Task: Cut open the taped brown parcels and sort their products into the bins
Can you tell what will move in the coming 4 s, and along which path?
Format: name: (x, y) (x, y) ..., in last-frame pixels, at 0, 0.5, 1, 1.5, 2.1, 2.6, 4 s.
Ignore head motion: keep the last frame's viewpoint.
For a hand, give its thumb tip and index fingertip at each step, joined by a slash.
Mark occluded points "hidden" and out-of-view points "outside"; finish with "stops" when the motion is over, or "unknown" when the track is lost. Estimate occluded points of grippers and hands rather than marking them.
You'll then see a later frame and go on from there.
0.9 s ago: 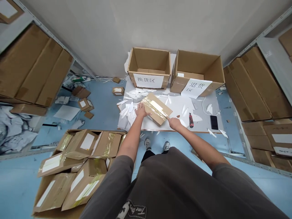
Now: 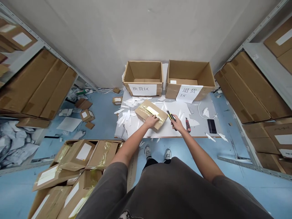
yellow and black utility knife: (171, 117) (169, 114) (165, 111) (170, 118) (170, 121) (169, 126) (171, 119)
left hand: (154, 128)/(159, 120) (157, 128)/(161, 119) (159, 128)/(161, 117) (160, 128)/(161, 116) (160, 127)/(160, 115) (160, 127)/(160, 115) (159, 116)/(160, 111)
right hand: (172, 120)/(171, 115) (165, 119)/(168, 115) (164, 117)/(166, 112) (171, 120)/(170, 119) (168, 120)/(169, 122) (168, 125)/(170, 127) (168, 119)/(171, 119)

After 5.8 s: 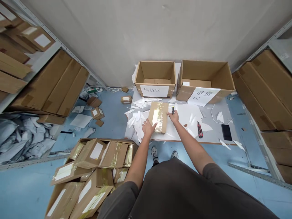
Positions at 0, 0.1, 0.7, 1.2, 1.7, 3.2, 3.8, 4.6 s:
yellow and black utility knife: (173, 111) (171, 117) (174, 113) (176, 125) (172, 123) (175, 130) (182, 129) (181, 124)
left hand: (156, 123)/(147, 119) (157, 123)/(146, 120) (159, 127)/(154, 119) (158, 129)/(164, 121) (159, 131)/(163, 121) (160, 131)/(165, 119) (166, 120)/(167, 116) (165, 121)/(163, 108)
right hand: (167, 113)/(171, 112) (165, 119)/(170, 118) (170, 116)/(173, 114) (175, 125)/(175, 126) (172, 124)/(173, 125) (170, 128)/(174, 131) (184, 128)/(181, 131) (180, 125)/(179, 126)

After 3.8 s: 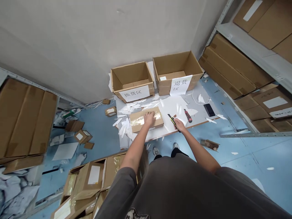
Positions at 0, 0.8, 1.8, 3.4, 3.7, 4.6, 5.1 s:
yellow and black utility knife: (173, 120) (171, 117) (167, 114) hidden (157, 120) (155, 123) (164, 120)
left hand: (155, 118)/(155, 113) (155, 119)/(150, 108) (157, 117)/(154, 112) (145, 127)/(139, 123) (147, 127)/(136, 124) (141, 129)/(142, 129) (148, 130)/(147, 128)
right hand: (174, 119)/(173, 122) (170, 117)/(169, 118) (165, 115)/(167, 114) unknown

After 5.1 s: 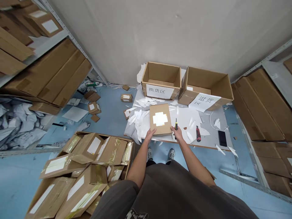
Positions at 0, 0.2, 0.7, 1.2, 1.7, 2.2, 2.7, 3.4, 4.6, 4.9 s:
taped brown cardboard parcel: (161, 119) (164, 119) (161, 121) (163, 118) (163, 119) (163, 119) (165, 117) (166, 114) (162, 118) (163, 119)
yellow and black utility knife: (176, 126) (176, 126) (168, 129) (165, 114) (158, 106) (163, 113) (172, 119) (187, 128) (181, 127) (180, 125)
left hand: (156, 128)/(155, 126) (154, 127)/(156, 127) (156, 123)/(152, 116) (162, 120)/(155, 109) (164, 119)/(155, 109) (162, 119)/(155, 109) (160, 120)/(154, 109) (166, 124)/(170, 117) (168, 133)/(173, 121) (169, 133)/(174, 121)
right hand: (171, 127)/(174, 128) (171, 127)/(171, 126) (165, 124)/(164, 128) (163, 112)/(163, 114) (160, 109)/(161, 108) (161, 116)/(163, 113) unknown

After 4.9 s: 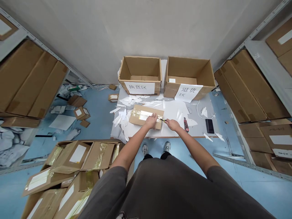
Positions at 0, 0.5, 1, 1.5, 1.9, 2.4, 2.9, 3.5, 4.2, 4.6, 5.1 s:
taped brown cardboard parcel: (146, 117) (147, 117) (147, 117) (146, 117) (146, 117) (147, 117) (146, 118) (146, 118) (148, 116) (146, 118) (141, 118)
yellow and black utility knife: (165, 120) (165, 119) (170, 126) (169, 128) (172, 126) (167, 123) (168, 121) (168, 120) (163, 123) (164, 110) (153, 116)
left hand: (154, 130)/(158, 118) (154, 130)/(158, 117) (154, 130)/(158, 117) (155, 131)/(158, 117) (155, 118)/(159, 112) (157, 118)/(158, 114) (156, 118)/(158, 116) (156, 118)/(158, 116) (145, 117)/(143, 107) (141, 122)/(137, 114) (142, 122)/(133, 118)
right hand: (166, 122)/(167, 123) (165, 121)/(168, 121) (165, 121)/(167, 126) (164, 124)/(167, 128) (172, 123)/(173, 128) (166, 123)/(168, 124) (166, 123)/(168, 122) (166, 122)/(169, 121) (158, 123)/(162, 124) (159, 112)/(162, 112) (149, 120)/(152, 117)

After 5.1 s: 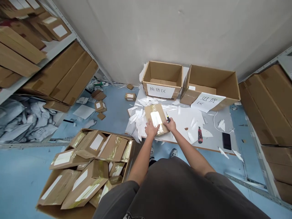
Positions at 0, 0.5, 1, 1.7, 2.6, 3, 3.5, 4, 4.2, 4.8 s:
yellow and black utility knife: (168, 119) (174, 114) (178, 128) (179, 127) (178, 137) (182, 132) (181, 128) (180, 127) (181, 126) (180, 122)
left hand: (158, 123)/(149, 118) (158, 127)/(157, 118) (159, 126)/(164, 122) (161, 129)/(168, 120) (165, 127)/(169, 119) (166, 122)/(173, 114) (167, 121)/(173, 113) (170, 124)/(172, 116) stops
right hand: (164, 122)/(167, 120) (171, 118)/(173, 116) (174, 127)/(176, 127) (177, 127)/(178, 129) (174, 134)/(176, 138) (182, 132)/(181, 134) (179, 128)/(179, 127) (179, 127)/(180, 126) (180, 127)/(180, 126) (180, 125)/(180, 123)

